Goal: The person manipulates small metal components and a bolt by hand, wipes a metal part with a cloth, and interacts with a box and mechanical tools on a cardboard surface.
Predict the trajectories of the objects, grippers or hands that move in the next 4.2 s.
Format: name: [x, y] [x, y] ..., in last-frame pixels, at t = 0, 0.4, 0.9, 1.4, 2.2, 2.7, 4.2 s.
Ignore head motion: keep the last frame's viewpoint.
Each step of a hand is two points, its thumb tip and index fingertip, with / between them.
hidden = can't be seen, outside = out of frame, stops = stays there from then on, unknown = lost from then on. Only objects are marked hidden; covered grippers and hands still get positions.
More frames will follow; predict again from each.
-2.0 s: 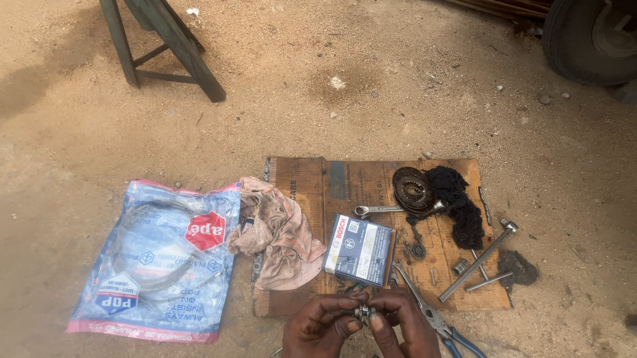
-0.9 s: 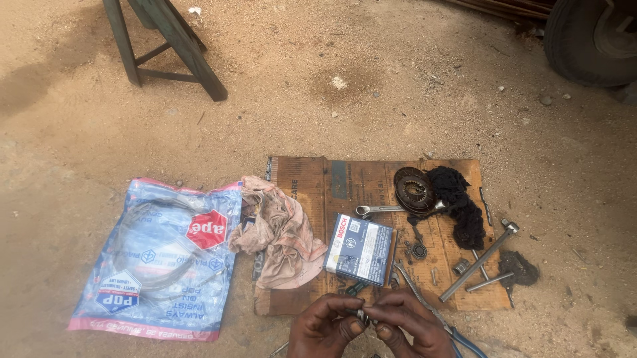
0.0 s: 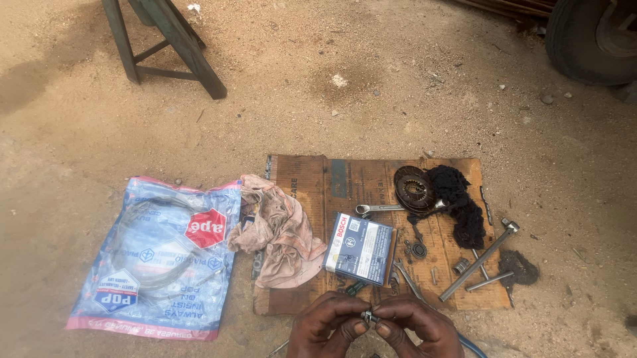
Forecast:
small metal bolt with washer: [368, 317] [368, 314] [347, 302] [349, 304] [364, 318] hidden [367, 343]
blue-handled pliers: [466, 342] [466, 342] [443, 327] [466, 332] [424, 318] [381, 332] [406, 294]
left hand: [363, 324]/[367, 310] [365, 325]/[365, 305] [343, 306]/[349, 289] [346, 308]/[352, 293] [356, 314]/[367, 303] [361, 328]/[371, 318] [359, 346]/[362, 338]
right hand: [380, 325]/[377, 313] [380, 324]/[377, 308] [445, 341]/[455, 315] [443, 352]/[453, 330] [418, 337]/[420, 313] [383, 345]/[383, 330] [386, 346]/[381, 329]

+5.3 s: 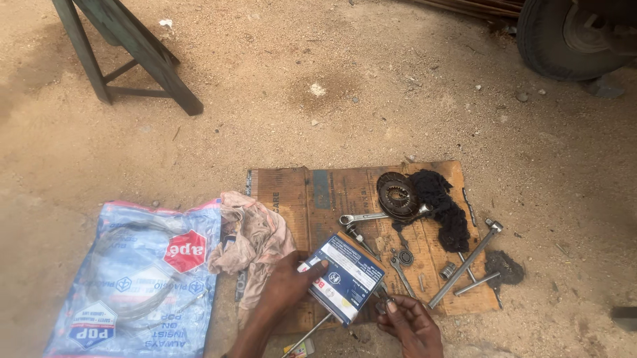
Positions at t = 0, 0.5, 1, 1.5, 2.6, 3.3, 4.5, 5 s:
small metal bolt with washer: [383, 301] [360, 325] [357, 325] [349, 319] [355, 319] [344, 324] [351, 328] [355, 324]
blue and white Bosch box: [341, 277] [333, 289] [334, 285] [333, 283] [333, 289] stops
left hand: [326, 266]/[308, 262] [318, 287]/[307, 276] [319, 285]/[307, 269] stops
right hand: [391, 310]/[390, 303] [365, 337]/[365, 321] [358, 334]/[358, 315] [355, 332]/[352, 317] [357, 328]/[353, 321] [351, 339]/[349, 330] [359, 340]/[353, 329] [360, 339]/[357, 323]

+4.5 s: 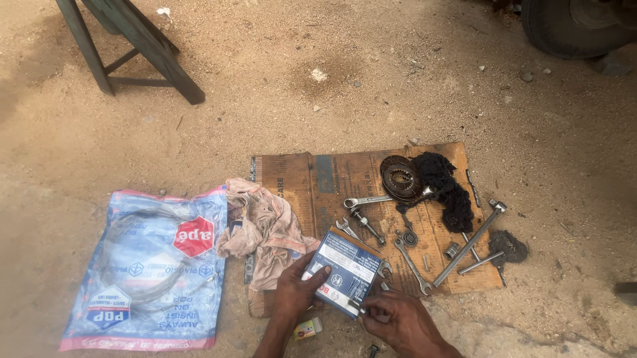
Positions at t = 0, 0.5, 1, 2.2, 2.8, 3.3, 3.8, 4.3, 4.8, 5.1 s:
small metal bolt with washer: [358, 309] [363, 305] [358, 300] [359, 299] [364, 296] [366, 292] [368, 290] [365, 286] [366, 290] [368, 291]
left hand: [328, 269]/[318, 253] [328, 268]/[317, 252] [329, 264]/[319, 250] [326, 266]/[314, 251] [295, 256]/[275, 218] [272, 161]/[177, 52] [350, 135]/[269, 25] [377, 192]/[313, 90] [387, 201]/[330, 90] [399, 188]/[349, 78]
right hand: [366, 320]/[361, 310] [367, 320]/[364, 305] [363, 312]/[361, 301] [361, 310]/[361, 298] [368, 306]/[369, 293] [370, 304]/[372, 289] [370, 303]/[373, 289] [369, 299]/[372, 285] [368, 303]/[370, 289] [370, 305]/[373, 292]

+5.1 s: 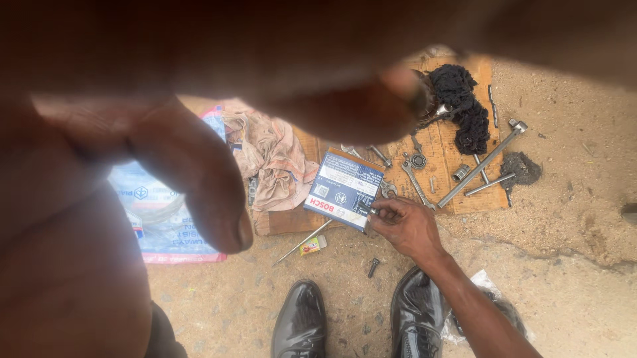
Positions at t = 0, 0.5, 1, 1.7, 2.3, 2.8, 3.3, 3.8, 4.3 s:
small metal bolt with washer: [371, 211] [371, 213] [369, 211] [366, 209] [362, 208] [366, 208] [368, 209] [360, 209] [349, 225]
left hand: [413, 81]/outside [369, 89]/outside [304, 225]/[208, 87] [353, 236]/[309, 180] [352, 243]/[315, 182] [349, 244]/[317, 182] [350, 241]/[319, 180] stops
right hand: [373, 223]/[376, 212] [373, 225]/[377, 212] [369, 223]/[373, 211] [368, 221]/[370, 211] [363, 218]/[366, 214] [370, 220]/[372, 214] [370, 219]/[373, 216] [364, 221]/[367, 213] [352, 237]/[356, 225]

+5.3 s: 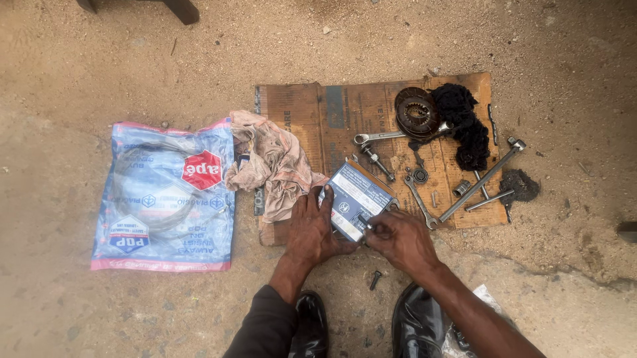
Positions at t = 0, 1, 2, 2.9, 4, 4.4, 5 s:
small metal bolt with washer: [365, 223] [358, 229] [372, 220] [375, 210] [379, 215] [370, 216] [366, 226]
blue and white Bosch box: [356, 201] [354, 196] [352, 192] [351, 188] [353, 190] [354, 184] [348, 188]
left hand: [357, 252]/[326, 187] [358, 251]/[325, 185] [356, 246]/[322, 181] [358, 240]/[325, 177] [359, 240]/[327, 176] [361, 238]/[329, 175] [359, 251]/[352, 223]
right hand: [369, 231]/[372, 224] [363, 242]/[363, 230] [379, 223]/[371, 216] [376, 220]/[378, 208] [383, 223]/[381, 212] [373, 223]/[371, 209] [371, 236]/[362, 225]

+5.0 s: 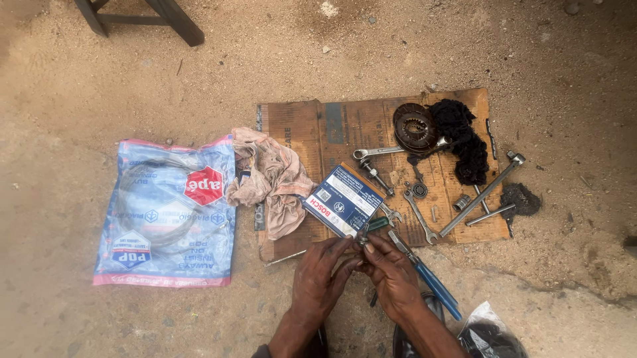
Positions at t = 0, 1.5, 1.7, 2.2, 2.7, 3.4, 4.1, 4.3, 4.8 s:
small metal bolt with washer: [362, 240] [320, 213] [319, 212] [321, 209] [347, 215] [353, 217] [348, 207] [341, 207] [329, 208]
left hand: [355, 264]/[348, 237] [320, 222]/[316, 208] [321, 221]/[316, 207] [321, 221]/[318, 207] [345, 223]/[346, 212] [351, 227]/[353, 211] [343, 219]/[344, 208] [333, 216]/[335, 207] [320, 210]/[326, 214]
right hand: [368, 249]/[359, 239] [354, 244]/[354, 214] [351, 242]/[350, 216] [354, 252]/[353, 233] [392, 232]/[365, 218] [392, 233]/[362, 215] [384, 245]/[357, 206] [366, 253]/[352, 217] [353, 252]/[361, 204]

